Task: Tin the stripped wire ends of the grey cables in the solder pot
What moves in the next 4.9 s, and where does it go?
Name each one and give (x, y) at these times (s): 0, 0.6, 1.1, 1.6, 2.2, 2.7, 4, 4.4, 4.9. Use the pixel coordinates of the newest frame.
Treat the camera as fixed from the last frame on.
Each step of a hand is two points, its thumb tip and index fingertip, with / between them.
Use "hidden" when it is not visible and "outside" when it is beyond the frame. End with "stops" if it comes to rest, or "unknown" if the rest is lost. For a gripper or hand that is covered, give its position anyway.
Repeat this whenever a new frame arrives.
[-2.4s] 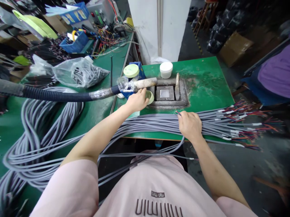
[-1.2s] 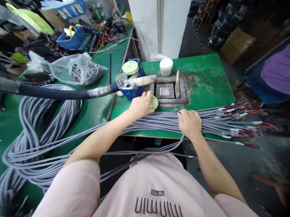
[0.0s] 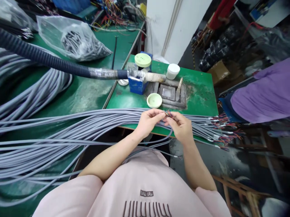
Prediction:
grey cable with stripped wire ends: (167, 138) (167, 140) (166, 140) (165, 137) (169, 133) (167, 128) (172, 123) stops
left hand: (167, 113)/(164, 115) (167, 114)/(164, 114) (168, 110)/(165, 112) (171, 121)/(171, 121) (159, 119)/(158, 113) (142, 123)/(142, 113) unknown
right hand: (167, 118)/(165, 116) (172, 118)/(170, 121) (170, 119)/(167, 121) (173, 116)/(171, 118) (172, 106)/(172, 108) (155, 98)/(156, 100) (171, 91)/(172, 92) stops

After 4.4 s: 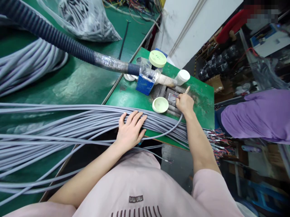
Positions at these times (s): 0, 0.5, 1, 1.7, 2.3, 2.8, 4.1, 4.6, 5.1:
grey cable with stripped wire ends: (172, 130) (173, 129) (173, 130) (174, 144) (170, 155) (172, 156) (167, 154) (162, 157) (186, 149)
left hand: (145, 128)/(147, 116) (145, 128)/(147, 116) (145, 128)/(147, 116) (145, 128)/(148, 116) (170, 133)/(168, 128) (172, 130)/(168, 128) (170, 136)/(167, 138) (165, 126)/(165, 127) (156, 137)/(159, 130)
right hand: (177, 98)/(178, 99) (179, 98)/(178, 99) (179, 98)/(178, 99) (180, 121)/(179, 121) (172, 130)/(170, 133) (173, 133)/(171, 132) (174, 128)/(173, 132) (165, 140)/(157, 140) (191, 110)/(187, 105)

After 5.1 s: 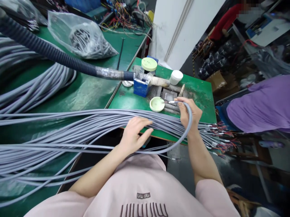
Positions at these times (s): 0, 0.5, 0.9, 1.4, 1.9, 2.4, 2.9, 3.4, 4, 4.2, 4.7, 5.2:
grey cable with stripped wire ends: (180, 140) (165, 134) (164, 132) (173, 130) (168, 116) (167, 114) (187, 126) (176, 145) (168, 155) (166, 157) (164, 159) (163, 160)
left hand: (152, 131)/(154, 125) (144, 125)/(142, 113) (144, 125)/(142, 113) (143, 126)/(142, 114) (143, 124)/(142, 114) (142, 123)/(142, 114) (172, 174)/(179, 172) (174, 188)/(174, 184) (166, 139)/(165, 140) (167, 138)/(165, 141) (164, 135)/(160, 140) (161, 134)/(158, 140)
right hand: (180, 103)/(177, 99) (159, 99)/(158, 99) (157, 99)/(156, 99) (172, 93)/(171, 93) (179, 89)/(178, 90) (176, 90)/(175, 91) (181, 103)/(178, 99) (176, 148)/(170, 147) (172, 152)/(168, 146) (166, 147)/(163, 142) (163, 146)/(158, 143) (161, 146)/(156, 143)

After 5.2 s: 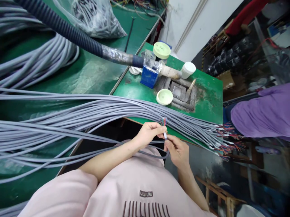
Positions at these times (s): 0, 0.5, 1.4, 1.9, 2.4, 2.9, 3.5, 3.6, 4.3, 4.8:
grey cable with stripped wire ends: (167, 155) (167, 156) (169, 149) hidden hidden hidden hidden hidden hidden hidden
grey cable with stripped wire ends: hidden hidden (203, 143) (201, 145) (210, 163) (172, 147) (171, 145) (171, 145) (168, 144) (167, 141)
left hand: (169, 128)/(164, 134) (171, 132)/(165, 137) (171, 134)/(172, 132) (175, 133)/(172, 133) (178, 144)/(178, 139) (174, 137)/(173, 137) (167, 122)/(164, 122) stops
right hand: (166, 141)/(161, 137) (167, 143)/(163, 141) (177, 162)/(175, 164) (185, 145)/(177, 141) (214, 157)/(204, 151) (165, 150)/(162, 157) (171, 140)/(163, 151) (171, 140)/(162, 151) (164, 136)/(156, 145) (163, 136)/(156, 144)

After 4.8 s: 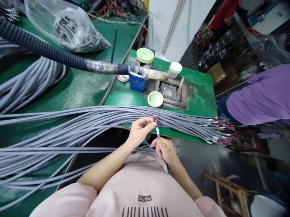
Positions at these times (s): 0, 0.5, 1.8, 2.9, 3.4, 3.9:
grey cable with stripped wire ends: (159, 143) (161, 144) (164, 144) (177, 129) (187, 123) (186, 121)
left hand: (157, 123)/(155, 123) (156, 122)/(152, 126) (162, 131)/(159, 133) (147, 121)/(149, 114) stops
right hand: (157, 139)/(152, 148) (159, 139)/(152, 147) (165, 130)/(162, 131) (156, 99)/(157, 100) (174, 87)/(178, 91) (175, 90)/(176, 92)

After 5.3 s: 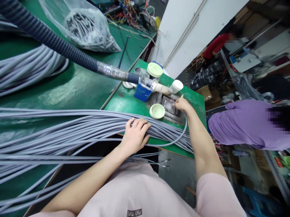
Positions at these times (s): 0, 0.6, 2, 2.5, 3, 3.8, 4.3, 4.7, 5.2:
grey cable with stripped wire ends: (181, 136) (182, 151) (162, 156) (161, 161) (159, 162) (158, 161) (159, 164) (199, 151) (183, 146)
left hand: (149, 133)/(151, 125) (149, 134)/(151, 125) (163, 141)/(165, 138) (165, 150)/(163, 152) (163, 151)/(161, 153) (159, 146)/(159, 147) (155, 137)/(157, 143) (151, 141)/(152, 131) (149, 140)/(151, 129)
right hand: (175, 105)/(175, 107) (176, 121)/(180, 128) (164, 143)/(163, 134) (163, 136)/(163, 143) (162, 138)/(162, 143) (163, 138)/(160, 140) (157, 153)/(151, 152) (186, 113)/(181, 111) (168, 109)/(165, 109)

